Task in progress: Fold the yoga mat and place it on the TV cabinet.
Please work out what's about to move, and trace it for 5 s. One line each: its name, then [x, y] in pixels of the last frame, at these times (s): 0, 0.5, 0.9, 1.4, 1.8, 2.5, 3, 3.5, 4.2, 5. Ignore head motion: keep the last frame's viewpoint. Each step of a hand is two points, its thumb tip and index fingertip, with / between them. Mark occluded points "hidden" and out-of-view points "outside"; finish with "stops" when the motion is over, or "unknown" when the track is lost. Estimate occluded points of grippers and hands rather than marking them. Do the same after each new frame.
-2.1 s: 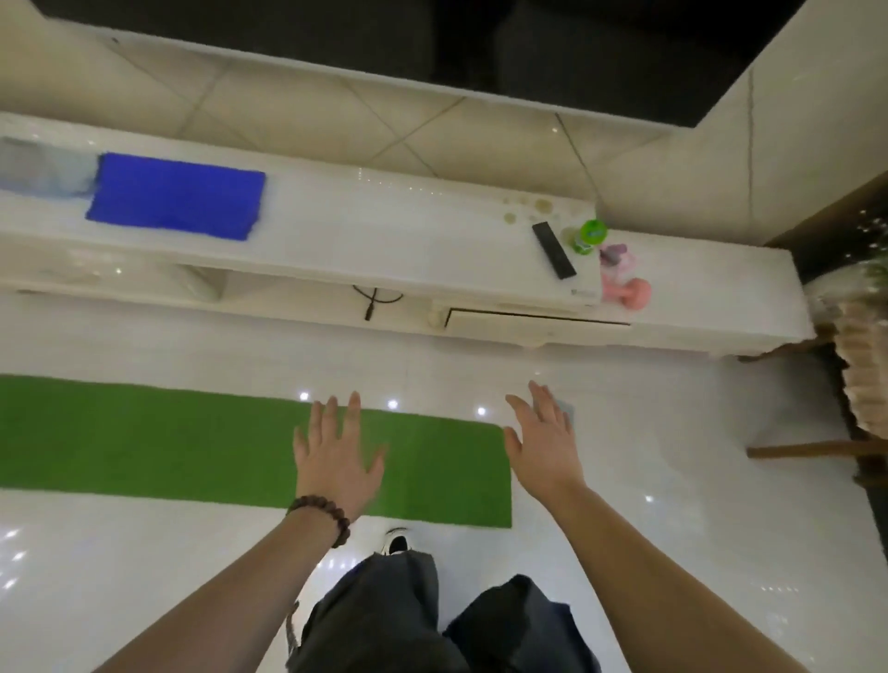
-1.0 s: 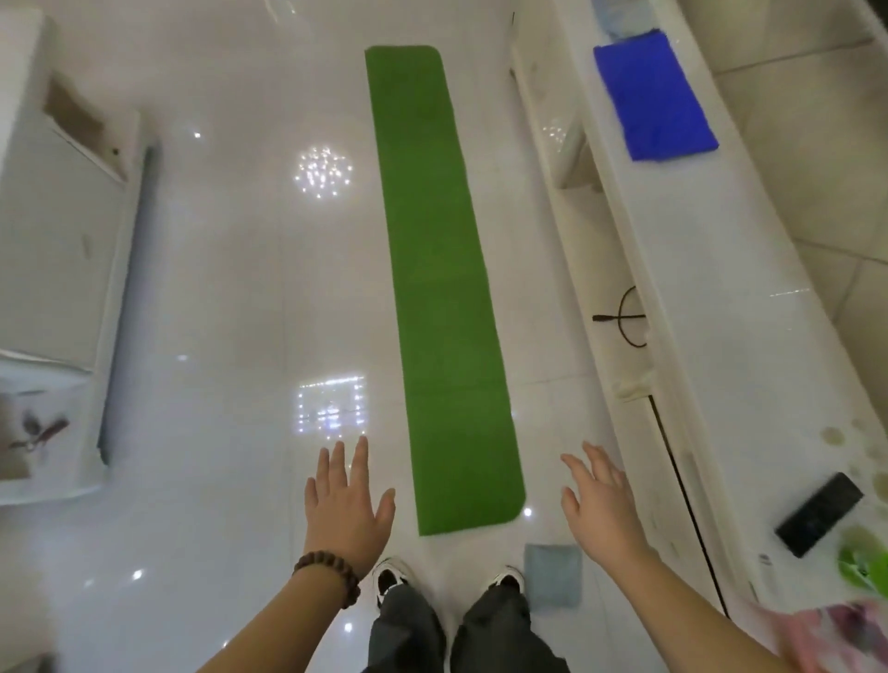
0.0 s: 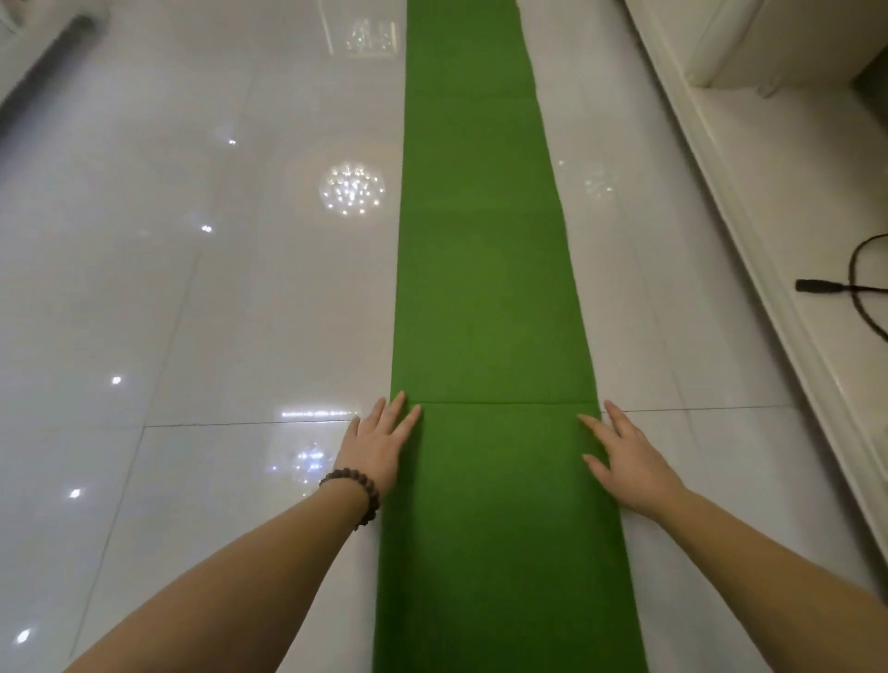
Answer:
green yoga mat: [486, 278] [486, 278] [490, 331] [544, 263] [477, 298] [472, 284] [472, 284] [472, 284] [473, 294] [466, 350]
left hand: [375, 445]/[417, 394] [389, 481]/[423, 431] [403, 429]/[415, 416] [378, 382]/[379, 403] [390, 412]/[364, 377] [440, 446]/[415, 410] [441, 455]/[415, 409] [444, 414]/[424, 362] [419, 330]/[410, 299] [357, 262]/[337, 243]
right hand: [581, 452]/[581, 408] [603, 465]/[573, 425] [632, 517]/[601, 465] [669, 391]/[655, 411] [569, 396]/[611, 358] [430, 406]/[419, 373] [464, 308]/[476, 276] [508, 341]/[527, 304] [521, 330]/[536, 306] [585, 316]/[596, 266]

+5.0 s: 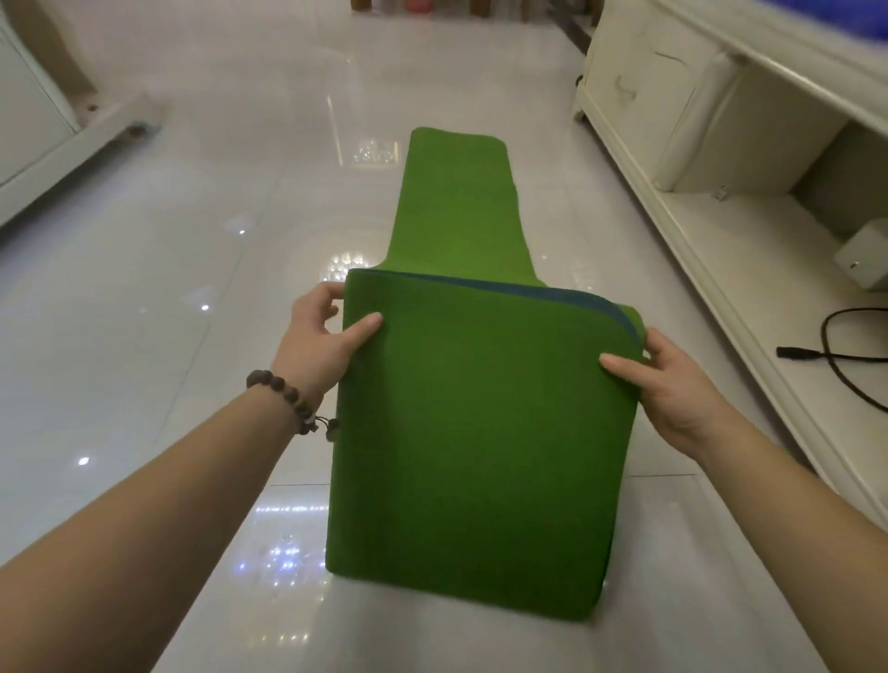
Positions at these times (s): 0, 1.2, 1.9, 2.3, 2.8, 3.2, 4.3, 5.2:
green yoga mat: [479, 402] [520, 368] [521, 390] [489, 412] [495, 491] [496, 471] [536, 389] [506, 379]
left hand: [384, 314]/[366, 297] [431, 362]/[409, 335] [420, 426]/[399, 421] [420, 447]/[384, 468] [416, 534]/[376, 565] [424, 382]/[376, 385] [440, 327]/[390, 274] [350, 312]/[388, 314]
right hand: [594, 362]/[598, 322] [666, 280]/[685, 261] [613, 419]/[629, 397] [563, 451]/[583, 452] [583, 571]/[628, 599] [551, 402]/[594, 382] [657, 343]/[705, 246] [649, 358]/[653, 335]

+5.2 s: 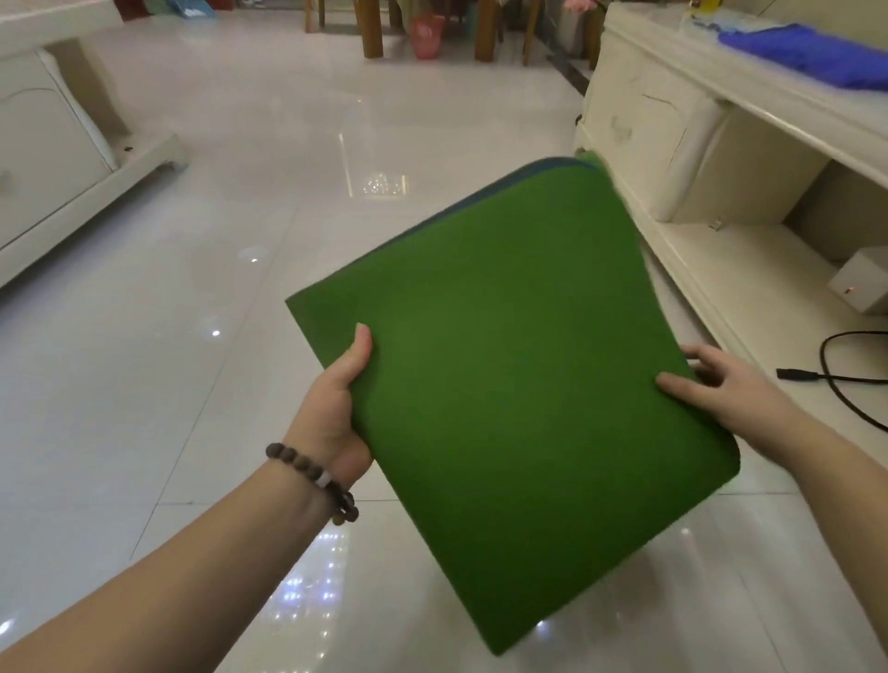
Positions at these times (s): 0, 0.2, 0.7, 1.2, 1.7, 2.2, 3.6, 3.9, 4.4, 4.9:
green yoga mat: [516, 395] [505, 441] [505, 422] [511, 378] [522, 399] [532, 409] [495, 449] stops
left hand: [376, 332]/[409, 334] [350, 392]/[389, 410] [397, 390]/[375, 393] [458, 366]/[456, 324] [488, 358]/[468, 315] [476, 398]/[485, 295] [450, 509]/[428, 463] stops
right hand: [650, 376]/[654, 354] [580, 361]/[597, 337] [492, 520]/[488, 428] [524, 390]/[531, 317] [524, 359]/[520, 284] [601, 418]/[599, 310] [464, 497]/[462, 459] [424, 431]/[422, 395] [541, 395]/[554, 370] [564, 480]/[583, 438]

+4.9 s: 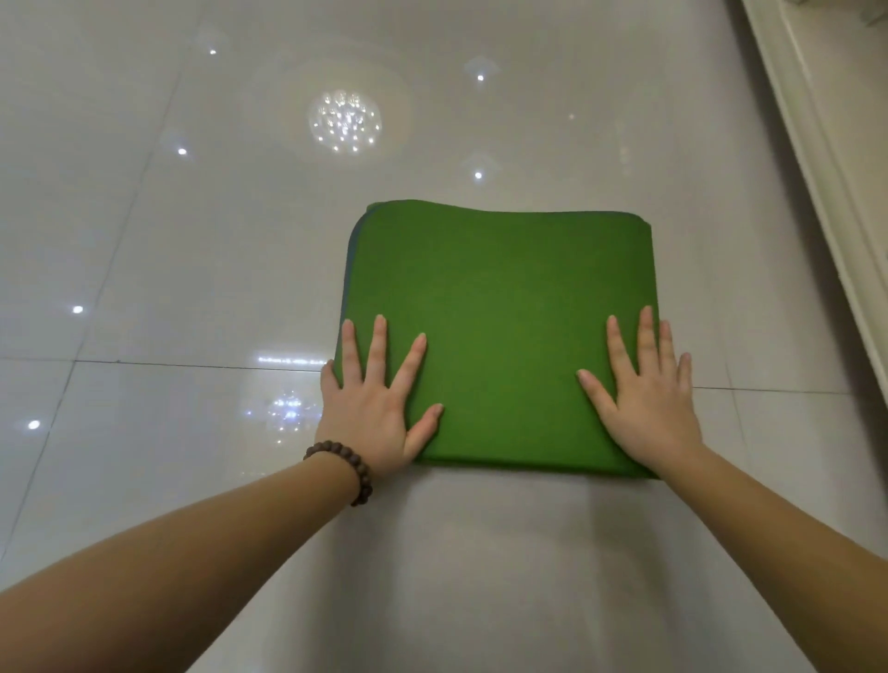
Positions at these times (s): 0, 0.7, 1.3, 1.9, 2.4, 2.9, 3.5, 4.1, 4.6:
green yoga mat: [499, 337] [508, 341] [499, 389] hidden hidden hidden hidden hidden hidden
left hand: [435, 399]/[414, 336] [412, 325]/[365, 260] [411, 369]/[355, 295] unknown
right hand: [584, 371]/[615, 320] [604, 317]/[645, 275] [601, 381]/[652, 323] unknown

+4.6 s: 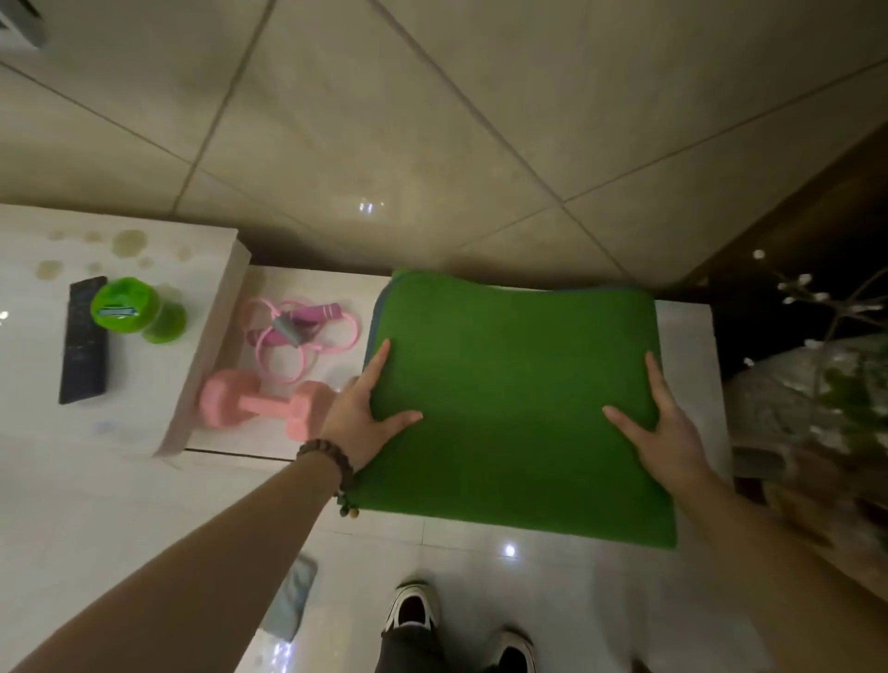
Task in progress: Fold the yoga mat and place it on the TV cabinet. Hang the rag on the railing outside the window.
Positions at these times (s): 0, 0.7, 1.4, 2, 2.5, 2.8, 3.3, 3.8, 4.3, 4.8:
green yoga mat: [516, 407] [513, 397] [515, 376] stops
left hand: [422, 414]/[386, 338] [438, 496]/[408, 384] [442, 482]/[426, 390] [472, 421]/[441, 370] [462, 423]/[437, 378] [461, 425]/[435, 377] [462, 425]/[436, 375] [449, 424]/[415, 366] outside unknown
right hand: [603, 408]/[651, 352] [587, 421]/[645, 378] [591, 447]/[649, 396] [515, 409]/[542, 363] [560, 328]/[588, 298] [562, 346]/[589, 314] [571, 445]/[604, 406] [589, 426]/[615, 384] outside/[512, 567] outside

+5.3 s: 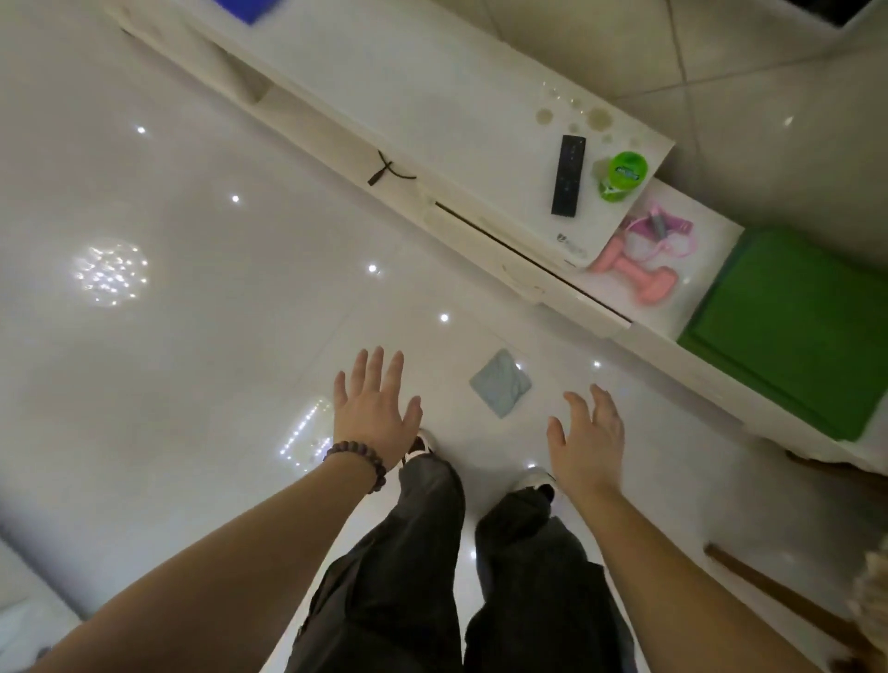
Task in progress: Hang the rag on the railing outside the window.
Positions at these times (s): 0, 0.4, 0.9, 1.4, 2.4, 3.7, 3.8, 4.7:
small gray-blue rag: [499, 382] [499, 382] [495, 381] [504, 366] [843, 503] outside hidden hidden
left hand: [416, 390]/[397, 345] [451, 375]/[440, 346] [458, 383]/[448, 361] [463, 374]/[451, 350] [741, 433]/[740, 329] unknown
right hand: [555, 418]/[568, 393] [535, 397]/[546, 386] [501, 384]/[518, 370] [508, 373]/[512, 368] [860, 534]/[872, 523] unknown

